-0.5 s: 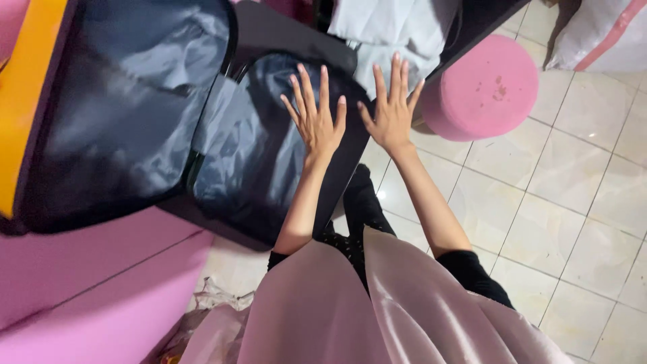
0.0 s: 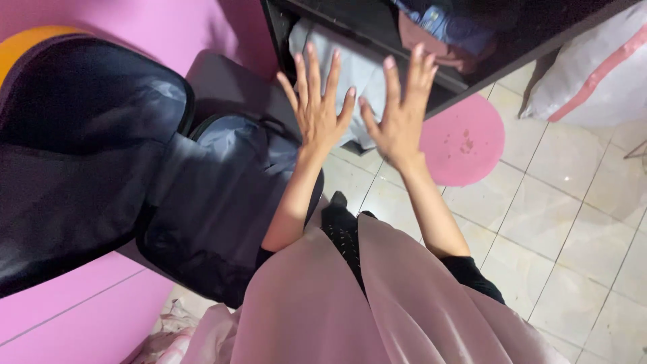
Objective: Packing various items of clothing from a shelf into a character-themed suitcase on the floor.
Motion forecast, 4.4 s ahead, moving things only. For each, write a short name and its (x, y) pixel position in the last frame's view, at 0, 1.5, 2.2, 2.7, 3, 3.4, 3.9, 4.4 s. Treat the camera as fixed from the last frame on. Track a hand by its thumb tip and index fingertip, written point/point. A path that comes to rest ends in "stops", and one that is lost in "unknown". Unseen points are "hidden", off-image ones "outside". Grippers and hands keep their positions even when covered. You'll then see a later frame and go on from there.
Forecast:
folded black garment: hidden outside outside outside (353, 35) (216, 190) (139, 255) (168, 214)
left hand: (348, 88)/(332, 52) outside outside (363, 22)/outside (336, 102)/(316, 61) (229, 230)/(183, 232) (177, 270)/(120, 278) (198, 232)/(152, 226)
right hand: (360, 97)/(392, 63) outside outside outside (359, 71)/(370, 45) (253, 185)/(246, 173) (172, 245)/(158, 238) (201, 202)/(179, 187)

